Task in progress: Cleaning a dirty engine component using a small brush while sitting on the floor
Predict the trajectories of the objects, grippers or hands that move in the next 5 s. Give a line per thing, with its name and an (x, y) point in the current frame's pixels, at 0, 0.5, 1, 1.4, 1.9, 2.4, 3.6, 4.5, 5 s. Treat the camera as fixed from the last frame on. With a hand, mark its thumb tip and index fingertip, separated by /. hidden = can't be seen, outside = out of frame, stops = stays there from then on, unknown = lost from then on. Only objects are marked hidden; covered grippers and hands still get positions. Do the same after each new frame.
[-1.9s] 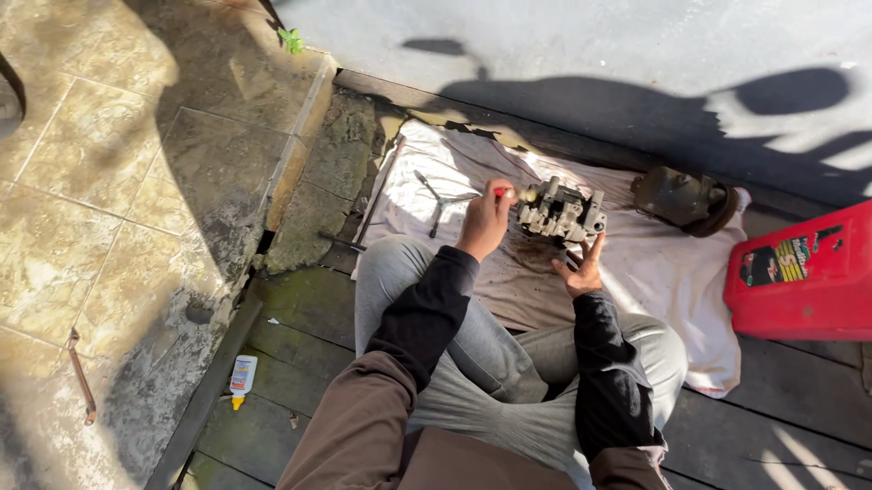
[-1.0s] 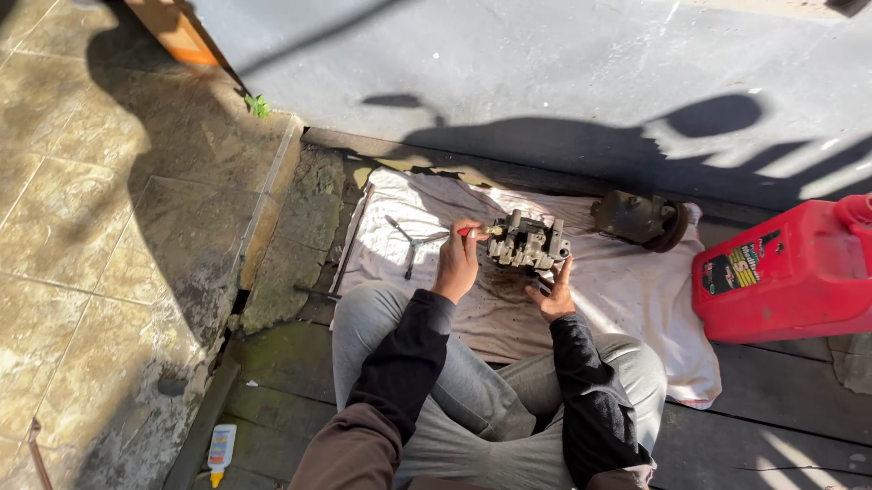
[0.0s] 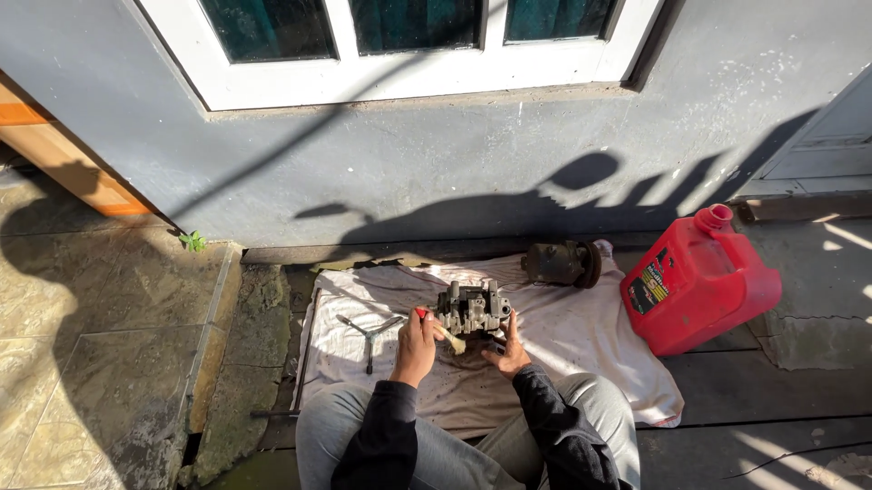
small red-handled brush: (439, 328) (418, 303) (420, 312) (428, 293) (426, 306) (440, 311) (422, 303) (424, 313) (427, 318)
left hand: (429, 315)/(433, 316) (410, 307)/(413, 304) (409, 307)/(415, 305) (420, 307)/(422, 299) (410, 305)/(415, 301) (440, 311)/(442, 308) (413, 306)/(418, 302) (415, 312)/(423, 310) (424, 314)/(422, 313)

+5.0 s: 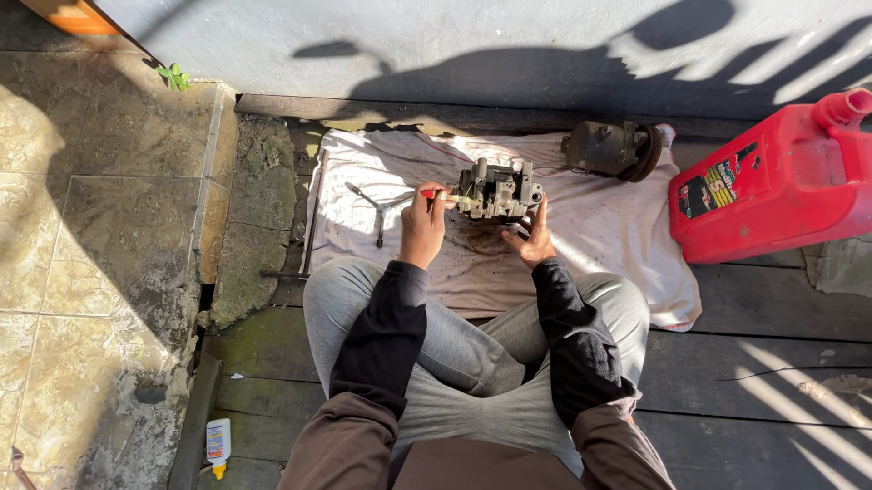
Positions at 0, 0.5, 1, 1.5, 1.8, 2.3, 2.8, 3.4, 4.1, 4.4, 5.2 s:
small red-handled brush: (447, 197) (439, 191) (437, 201) (431, 192) (430, 201) (437, 203) (446, 207) (448, 206) (463, 212) (475, 214) (494, 209)
left hand: (444, 193)/(442, 191) (435, 188)/(435, 192) (429, 190)/(422, 199) (425, 185)/(419, 191) (425, 190)/(416, 195) (434, 191)/(426, 199) (438, 190)/(433, 199) (439, 193)/(440, 200) (461, 208)/(461, 211) (472, 216)/(473, 211) (493, 213)/(491, 209)
right hand: (500, 232)/(547, 193) (499, 230)/(545, 190) (500, 234)/(544, 195) (500, 233)/(546, 195) (499, 235)/(545, 195) (499, 237)/(545, 198) (499, 236)/(544, 196) (500, 237)/(546, 197) (542, 212)/(543, 187) (557, 203)/(542, 185) (554, 202)/(542, 184)

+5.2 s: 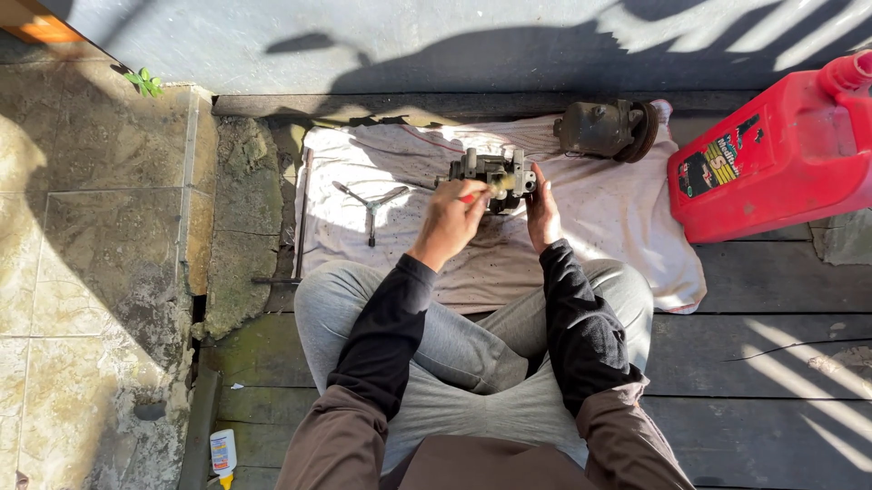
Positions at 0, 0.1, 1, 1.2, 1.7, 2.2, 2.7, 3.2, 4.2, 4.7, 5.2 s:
small red-handled brush: (486, 191) (482, 186) (510, 193) (521, 200) (530, 205) (525, 196) (523, 197) (520, 198) (487, 207) (455, 207) (441, 203)
left hand: (485, 195)/(483, 191) (479, 192)/(478, 186) (515, 197)/(511, 196) (520, 220)/(524, 212) (526, 223)/(531, 212) (529, 211)/(528, 198) (530, 212)/(528, 202) (528, 216)/(526, 208) (489, 228)/(485, 228) (459, 215)/(456, 213) (437, 208)/(437, 209)
right hand: (549, 179)/(536, 160) (553, 180)/(537, 161) (583, 182)/(540, 162) (583, 180)/(540, 161) (582, 180)/(538, 162) (578, 180)/(537, 164) (579, 180)/(538, 164) (579, 176)/(537, 159) (568, 172)/(530, 157) (568, 171)/(530, 157) (503, 202)/(534, 154)

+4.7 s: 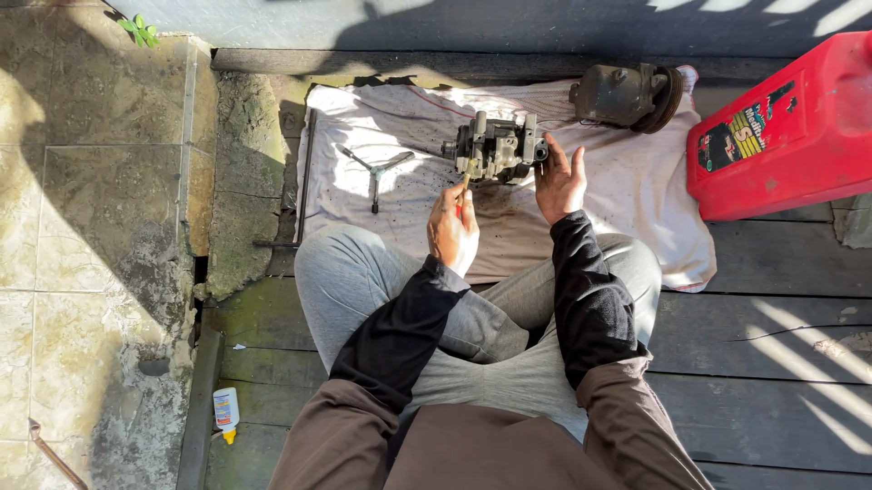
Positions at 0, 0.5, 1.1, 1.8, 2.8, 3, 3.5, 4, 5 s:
small red-handled brush: (465, 184) (450, 179) (466, 189) (462, 178) (454, 175) (456, 178) (462, 182) (480, 182) (480, 201)
left hand: (469, 193)/(465, 190) (446, 184)/(445, 185) (459, 189)/(458, 194) (450, 184)/(449, 185) (445, 179)/(445, 183) (447, 180)/(448, 183) (455, 184)/(455, 185) (470, 188)/(473, 188) (476, 199)/(475, 207)
right hand: (586, 147)/(546, 131) (515, 178)/(550, 127) (511, 184)/(543, 126) (495, 174)/(545, 119) (502, 177)/(538, 143) (501, 177)/(535, 148) (496, 162)/(527, 134) (493, 175)/(529, 126) (531, 146)/(534, 133)

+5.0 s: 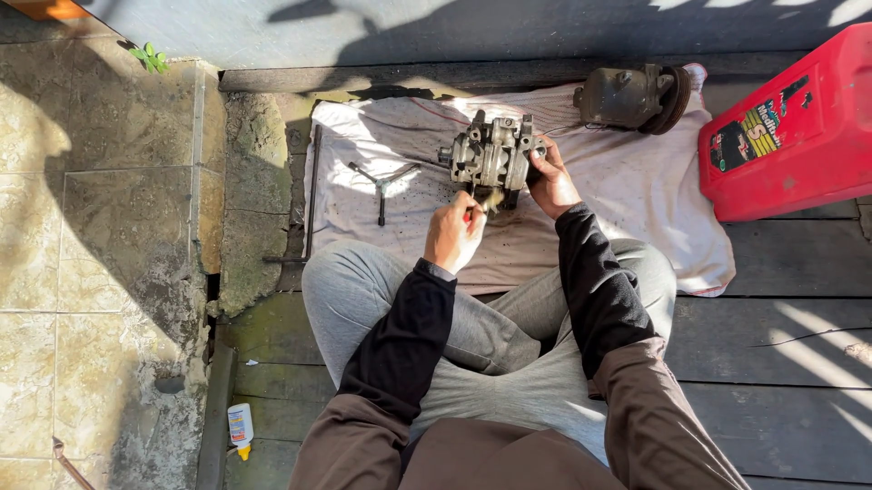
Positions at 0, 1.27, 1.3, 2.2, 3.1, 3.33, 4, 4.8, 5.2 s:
small red-handled brush: (482, 207) (463, 187) (464, 190) (445, 173) (453, 192) (435, 172) (446, 190) (461, 195) (474, 203)
left hand: (479, 205)/(478, 213) (455, 190)/(455, 185) (463, 193)/(463, 188) (440, 184)/(440, 179) (451, 196)/(452, 196) (433, 185)/(434, 185) (438, 188)/(439, 191) (453, 192)/(455, 195) (471, 205)/(470, 209)

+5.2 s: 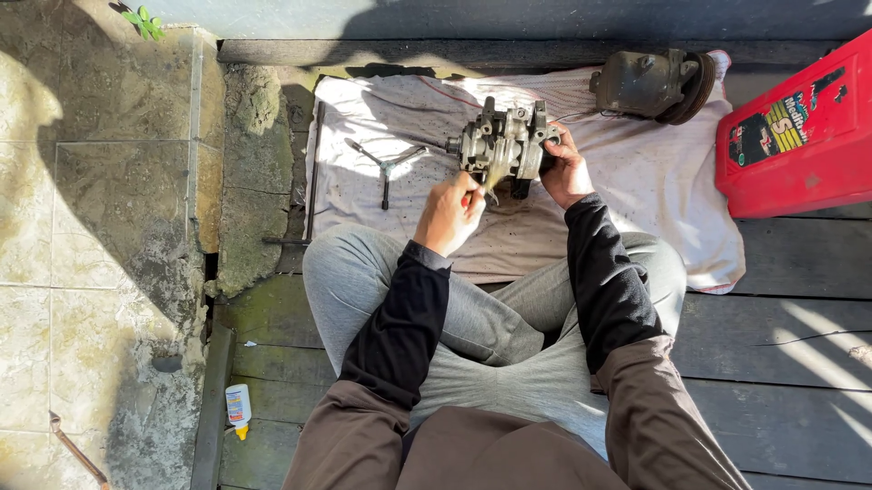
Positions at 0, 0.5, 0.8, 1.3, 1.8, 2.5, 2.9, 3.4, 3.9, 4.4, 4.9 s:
small red-handled brush: (484, 188) (488, 175) (489, 175) (488, 173) (453, 166) (434, 153) (447, 152) (446, 154) (450, 160) stops
left hand: (481, 190)/(480, 194) (486, 192)/(487, 195) (486, 192)/(486, 194) (486, 188)/(487, 191) (446, 176)/(451, 179) (425, 157)/(430, 157) (443, 161)/(444, 156) (444, 160)/(445, 157) (444, 163)/(450, 160) (446, 162)/(450, 158) (448, 165)/(451, 165)
right hand: (547, 144)/(549, 123) (549, 140)/(550, 122) (554, 132)/(555, 119) (558, 126)/(556, 117) (558, 130)/(557, 121) (555, 138)/(556, 122) stops

